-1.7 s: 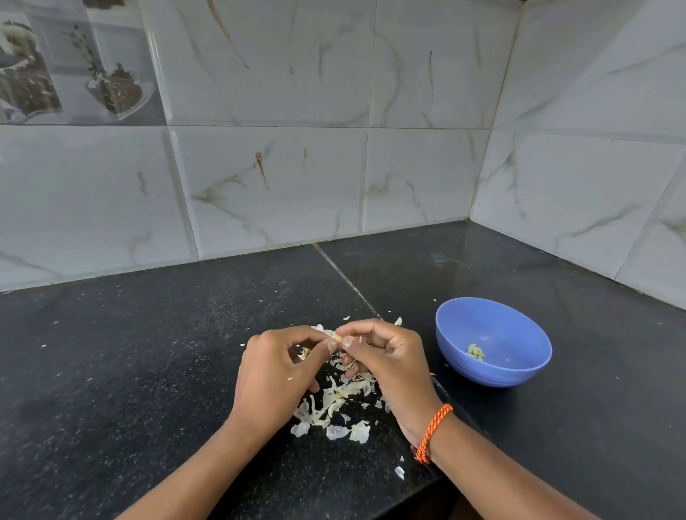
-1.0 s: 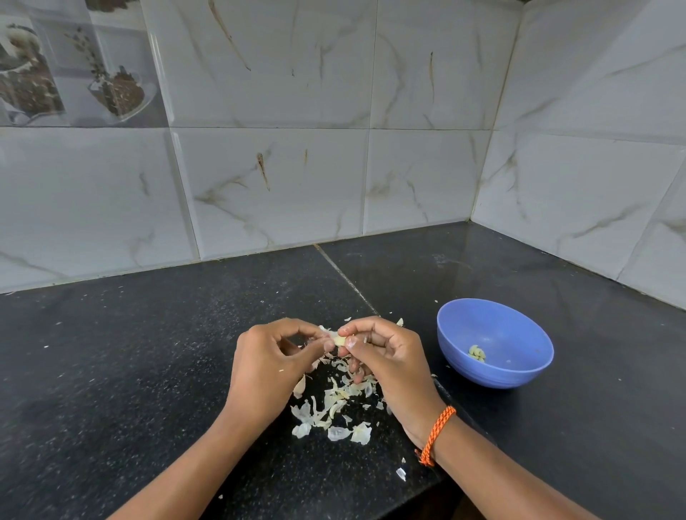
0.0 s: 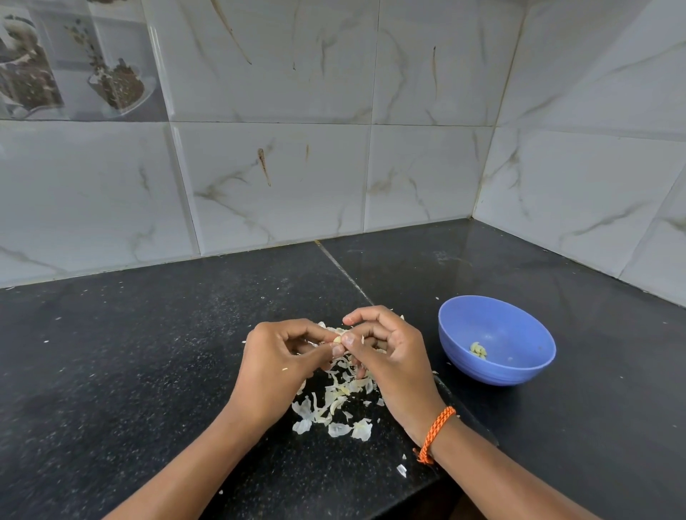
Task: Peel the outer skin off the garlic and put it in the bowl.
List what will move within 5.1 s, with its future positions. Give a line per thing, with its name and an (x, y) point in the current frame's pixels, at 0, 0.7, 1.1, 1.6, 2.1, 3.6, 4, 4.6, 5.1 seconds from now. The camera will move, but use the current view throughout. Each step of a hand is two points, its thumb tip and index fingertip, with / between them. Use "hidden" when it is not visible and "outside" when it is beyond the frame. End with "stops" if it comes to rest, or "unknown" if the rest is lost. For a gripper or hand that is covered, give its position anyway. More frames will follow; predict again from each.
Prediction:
small garlic clove: (339, 340) (338, 341) (337, 339) (346, 341) (343, 337) (460, 313) hidden hidden hidden
small garlic clove: (300, 384) (300, 384) (300, 384) (300, 384) (300, 384) (300, 384) (301, 384) (325, 359) (320, 346)
left hand: (340, 343)/(339, 340) (336, 343)/(338, 342) (336, 343)/(341, 344) (343, 340)/(348, 344) (336, 341)/(338, 333) (297, 331)/(300, 340) (308, 381)/(298, 372) (325, 367)/(323, 357) (313, 352)/(316, 347)
right hand: (349, 337)/(350, 324) (349, 334)/(344, 308) (351, 330)/(345, 310) (354, 327)/(343, 316) (354, 326)/(363, 312) (473, 311)/(460, 291) (451, 290)/(433, 278) (331, 355)/(328, 349) (329, 346)/(326, 341)

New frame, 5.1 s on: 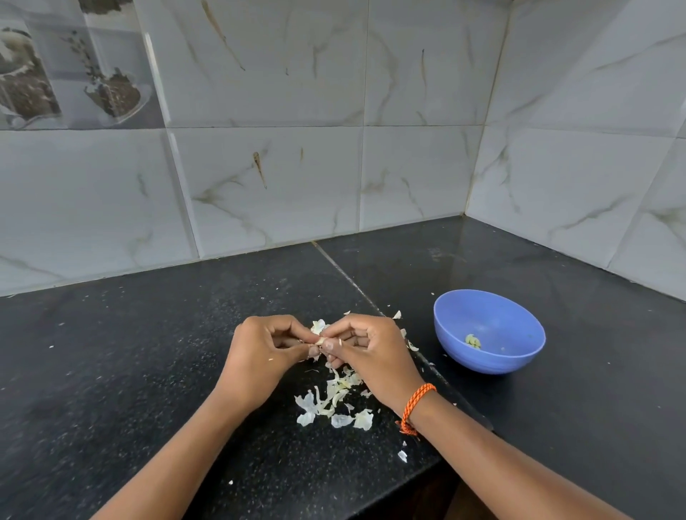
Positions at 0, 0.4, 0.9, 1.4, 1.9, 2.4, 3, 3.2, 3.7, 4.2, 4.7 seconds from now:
small garlic clove: (320, 342) hidden hidden hidden (332, 330) (351, 338) (362, 327) (362, 332) stops
left hand: (314, 348)/(316, 343) (298, 340)/(302, 338) (301, 334)/(297, 343) (293, 339)/(309, 318) (334, 346)/(337, 327) (349, 335)/(348, 343) (342, 321)/(346, 341) (345, 335)/(341, 342) (338, 345)/(329, 337) (336, 336)/(339, 337) (344, 336)/(340, 340)
right hand: (329, 341)/(326, 337) (318, 360)/(315, 368) (322, 347)/(314, 356) (317, 356)/(309, 366) (342, 326)/(335, 325) (357, 339)/(353, 332) (373, 329)/(363, 316) (366, 337)/(360, 325) (366, 335)/(367, 332) stops

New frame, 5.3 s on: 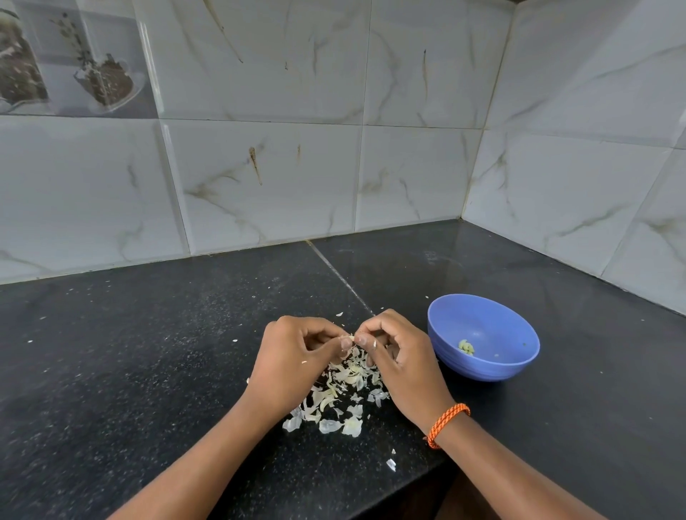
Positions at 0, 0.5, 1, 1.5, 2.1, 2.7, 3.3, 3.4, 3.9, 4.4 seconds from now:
left hand: (347, 338)/(350, 343) (338, 334)/(340, 339) (339, 334)/(340, 333) (351, 346)/(350, 343) (337, 331)/(342, 339) (306, 328)/(309, 327) (306, 321)/(313, 318) (314, 320)/(283, 347) (344, 338)/(344, 339) (339, 335)/(343, 338)
right hand: (361, 333)/(362, 343) (364, 326)/(360, 340) (363, 330)/(356, 320) (352, 343)/(354, 337) (348, 339)/(347, 334) (325, 353)/(316, 357) (307, 368)/(299, 373) (322, 343)/(317, 346) (354, 338)/(357, 309) (355, 337)/(360, 309)

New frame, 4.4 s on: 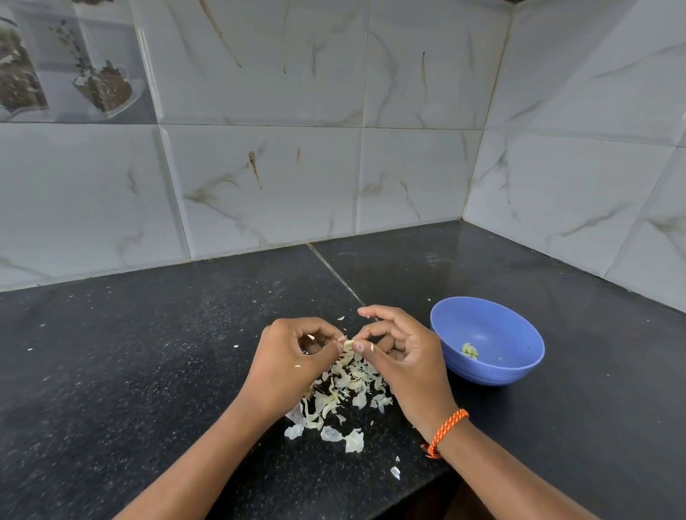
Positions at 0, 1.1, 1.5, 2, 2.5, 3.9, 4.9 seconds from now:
left hand: (340, 340)/(344, 343) (343, 336)/(343, 347) (347, 331)/(349, 345) (343, 339)/(341, 336) (345, 339)/(345, 339) (346, 338)/(342, 330) (343, 341)/(335, 322)
right hand: (356, 343)/(362, 314) (352, 341)/(354, 319) (359, 336)/(354, 321) (364, 334)/(358, 328) (355, 344)/(354, 333) (359, 341)/(368, 302) (362, 337)/(375, 299)

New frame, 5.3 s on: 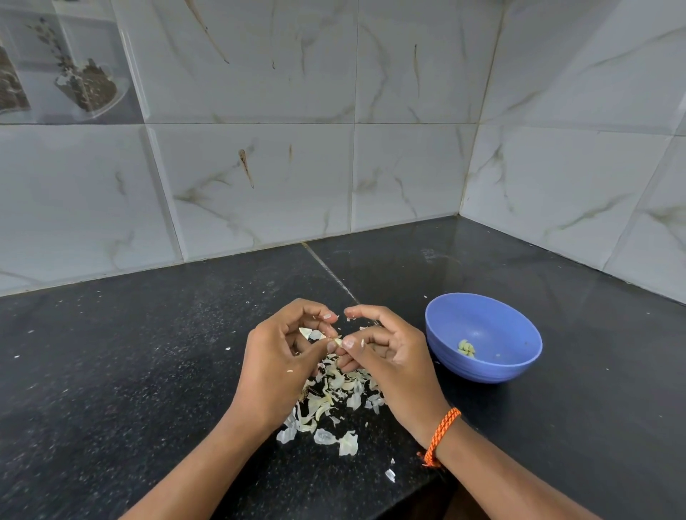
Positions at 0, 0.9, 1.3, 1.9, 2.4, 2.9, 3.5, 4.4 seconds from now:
small garlic clove: (339, 342) (332, 340) (330, 339) (327, 337) (324, 335) (341, 340) (339, 335) (349, 324)
left hand: (332, 338)/(330, 317) (325, 343)/(324, 324) (295, 313)/(315, 305) (263, 314)/(271, 309) (308, 321)/(293, 320) (336, 337)/(334, 340) (337, 325)/(341, 339) (322, 324)/(330, 330)
right hand: (348, 339)/(350, 312) (339, 343)/(339, 323) (350, 338)/(338, 334) (309, 355)/(288, 357) (328, 332)/(337, 307) (340, 338)/(363, 306) (345, 339)/(366, 310) (350, 333)/(351, 323)

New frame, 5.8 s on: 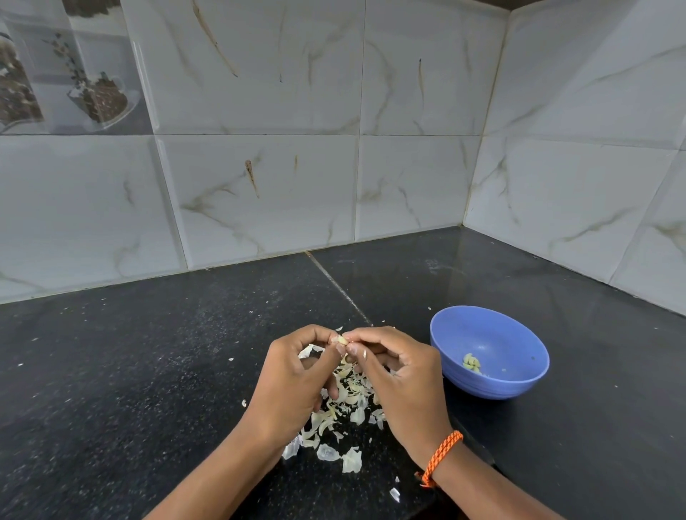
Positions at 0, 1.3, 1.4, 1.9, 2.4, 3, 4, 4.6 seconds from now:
right hand: (355, 345)/(348, 335) (354, 342)/(351, 335) (353, 345)/(352, 336) (353, 349)/(348, 337) (356, 341)/(347, 334) (349, 349)/(348, 347) (356, 342)/(351, 315) (351, 347)/(354, 311)

